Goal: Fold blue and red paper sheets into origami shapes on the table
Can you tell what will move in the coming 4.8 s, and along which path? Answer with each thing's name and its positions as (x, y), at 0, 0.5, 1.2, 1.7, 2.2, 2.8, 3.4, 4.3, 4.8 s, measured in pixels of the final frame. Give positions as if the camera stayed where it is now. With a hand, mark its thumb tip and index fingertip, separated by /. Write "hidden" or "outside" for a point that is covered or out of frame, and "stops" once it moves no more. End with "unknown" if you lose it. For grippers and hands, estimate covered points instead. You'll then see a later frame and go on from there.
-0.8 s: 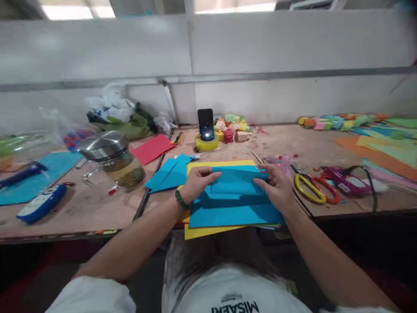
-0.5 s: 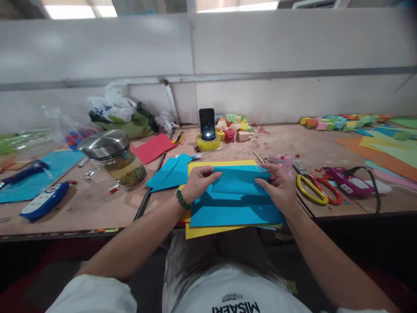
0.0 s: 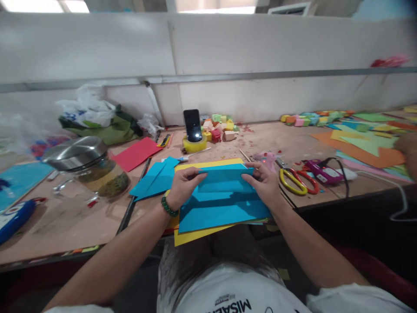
small blue origami paper sheet: (225, 180) (226, 179) (229, 180) (228, 181) (221, 190) (224, 191) (220, 190) (223, 193) (223, 192)
left hand: (208, 174)/(201, 181) (209, 173)/(197, 182) (209, 173)/(196, 184) (208, 175)/(198, 184) (204, 185)/(198, 188) (209, 193)/(219, 194) (210, 198)/(217, 201) (209, 204)/(217, 204) (211, 211)/(223, 201)
right hand: (242, 174)/(245, 168) (248, 170)/(253, 178) (248, 170)/(253, 179) (247, 171)/(251, 178) (235, 185)/(241, 189) (236, 185)/(236, 183) (230, 203)/(221, 207) (247, 210)/(244, 213) (244, 203)/(228, 204)

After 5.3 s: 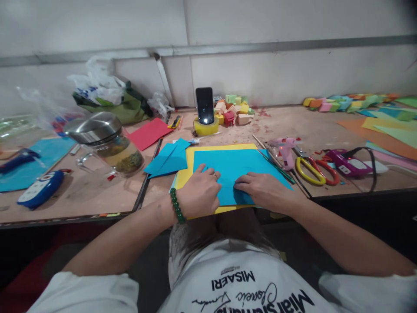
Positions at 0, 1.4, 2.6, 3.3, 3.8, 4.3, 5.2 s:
small blue origami paper sheet: (231, 177) (232, 177) (235, 162) (243, 169) (243, 163) (243, 165) (223, 175)
left hand: (215, 196)/(216, 193) (234, 206)/(226, 187) (223, 165)/(217, 164) (225, 163)/(213, 165) (221, 151)/(208, 158) (218, 149)/(208, 160) (229, 167)/(232, 165)
right hand: (245, 190)/(236, 190) (260, 194)/(249, 193) (249, 164)/(255, 167) (271, 154)/(273, 165) (270, 156)/(271, 163) (266, 155)/(268, 158) (233, 163)/(222, 162)

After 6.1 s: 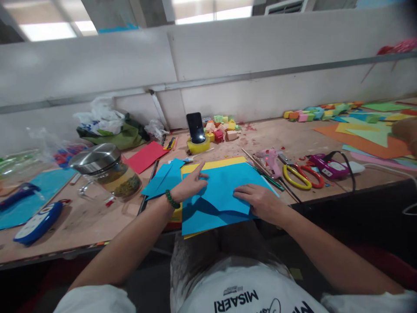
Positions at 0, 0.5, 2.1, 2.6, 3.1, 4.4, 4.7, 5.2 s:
small blue origami paper sheet: (225, 195) (229, 193) (233, 180) (233, 179) (234, 178) (225, 193) (223, 194) (221, 194)
left hand: (205, 184)/(207, 162) (210, 206)/(219, 193) (218, 175)/(200, 179) (218, 173)/(197, 180) (215, 172)/(197, 180) (204, 189)/(217, 190) (199, 192)/(219, 199) (198, 192)/(216, 202)
right hand: (250, 201)/(232, 198) (242, 194)/(239, 196) (249, 173)/(252, 165) (253, 171)/(255, 158) (253, 168)/(258, 158) (237, 187)/(234, 176) (235, 186)/(229, 186) (231, 200)/(221, 206)

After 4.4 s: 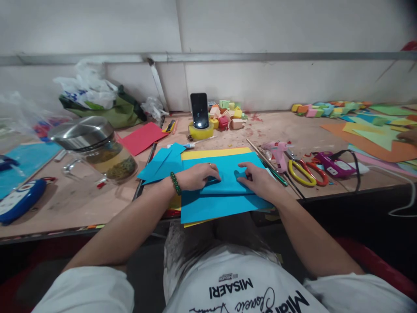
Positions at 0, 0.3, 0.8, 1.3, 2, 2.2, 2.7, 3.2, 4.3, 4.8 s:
left hand: (205, 177)/(218, 180) (200, 180)/(221, 189) (199, 180)/(217, 191) (201, 181)/(218, 192) (200, 182)/(216, 193) (207, 187)/(216, 194) (217, 205)/(221, 197) (207, 202)/(212, 199) (195, 210)/(207, 199) (188, 210)/(200, 202)
right hand: (240, 178)/(237, 167) (239, 177)/(231, 177) (234, 191)/(222, 196) (233, 196)/(225, 199) (267, 197)/(259, 204) (251, 196)/(232, 199) (240, 200)/(230, 202) (238, 202)/(226, 202) (243, 199)/(231, 196) (243, 177)/(240, 167)

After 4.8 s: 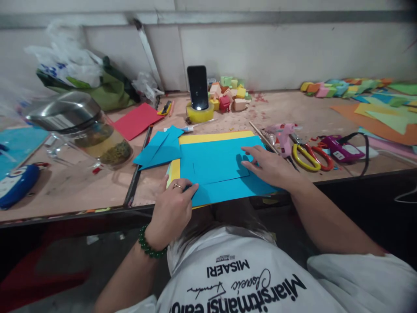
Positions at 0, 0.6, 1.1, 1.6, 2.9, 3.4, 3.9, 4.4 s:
left hand: (186, 195)/(198, 187) (184, 194)/(197, 186) (196, 181)/(180, 155) (206, 186)/(220, 184) (196, 170)/(199, 159) (210, 182)/(211, 172) (220, 199)/(213, 180) (207, 185)/(203, 187)
right hand: (244, 162)/(241, 151) (234, 167)/(241, 162) (246, 167)/(238, 154) (242, 170)/(238, 172) (242, 162)/(239, 153) (230, 179)/(224, 177) (243, 178)/(238, 179) (260, 172)/(248, 168)

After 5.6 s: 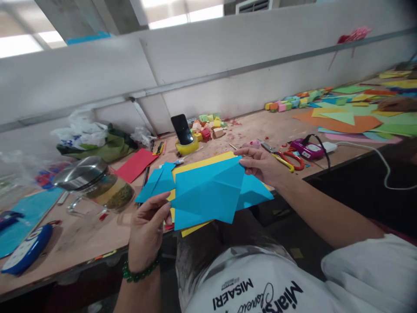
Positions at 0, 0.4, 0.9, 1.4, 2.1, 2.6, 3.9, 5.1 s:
small blue origami paper sheet: (212, 190) (211, 191) (216, 193) (202, 191) (206, 209) (205, 207) (223, 202) (217, 199)
left hand: (171, 204)/(168, 195) (168, 201)/(166, 186) (170, 189)/(169, 179) (176, 202)/(172, 204) (194, 232)/(203, 231) (187, 215)/(197, 193) (195, 211)/(207, 206) (223, 217)/(213, 200)
right hand: (239, 162)/(235, 154) (234, 165)/(232, 161) (232, 165)/(232, 161) (241, 179)/(233, 183) (214, 197)/(207, 182) (220, 185)/(219, 188) (237, 210)/(226, 195) (235, 196)/(229, 197)

